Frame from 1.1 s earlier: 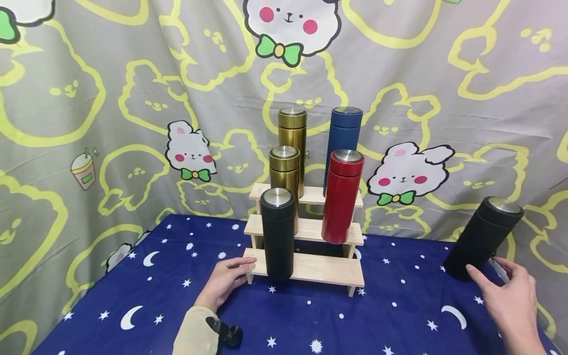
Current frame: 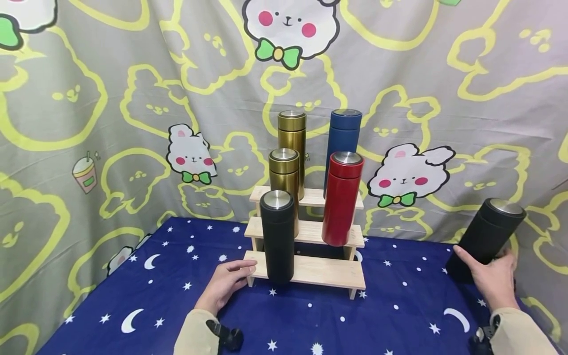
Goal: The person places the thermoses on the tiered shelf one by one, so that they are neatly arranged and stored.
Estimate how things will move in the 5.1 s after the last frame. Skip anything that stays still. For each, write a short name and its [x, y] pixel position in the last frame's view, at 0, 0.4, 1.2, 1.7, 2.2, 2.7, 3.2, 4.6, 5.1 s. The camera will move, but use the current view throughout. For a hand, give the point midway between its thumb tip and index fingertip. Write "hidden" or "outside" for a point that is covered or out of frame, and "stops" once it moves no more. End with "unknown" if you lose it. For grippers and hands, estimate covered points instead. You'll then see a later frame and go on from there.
black thermos with silver top: [485, 240] [486, 239] [470, 239] [459, 244] [449, 245] [434, 245] [417, 248] [371, 243] [359, 242]
right hand: [484, 247] [486, 247] [463, 247] [450, 249] [441, 251] [426, 251] [411, 252] [364, 250] [353, 250]

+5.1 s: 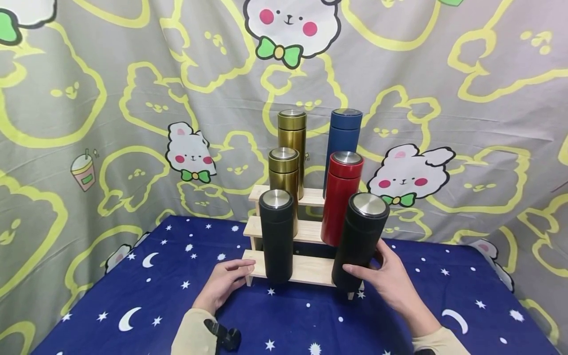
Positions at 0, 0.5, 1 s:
black thermos with silver top: [359, 243] [347, 242] hidden

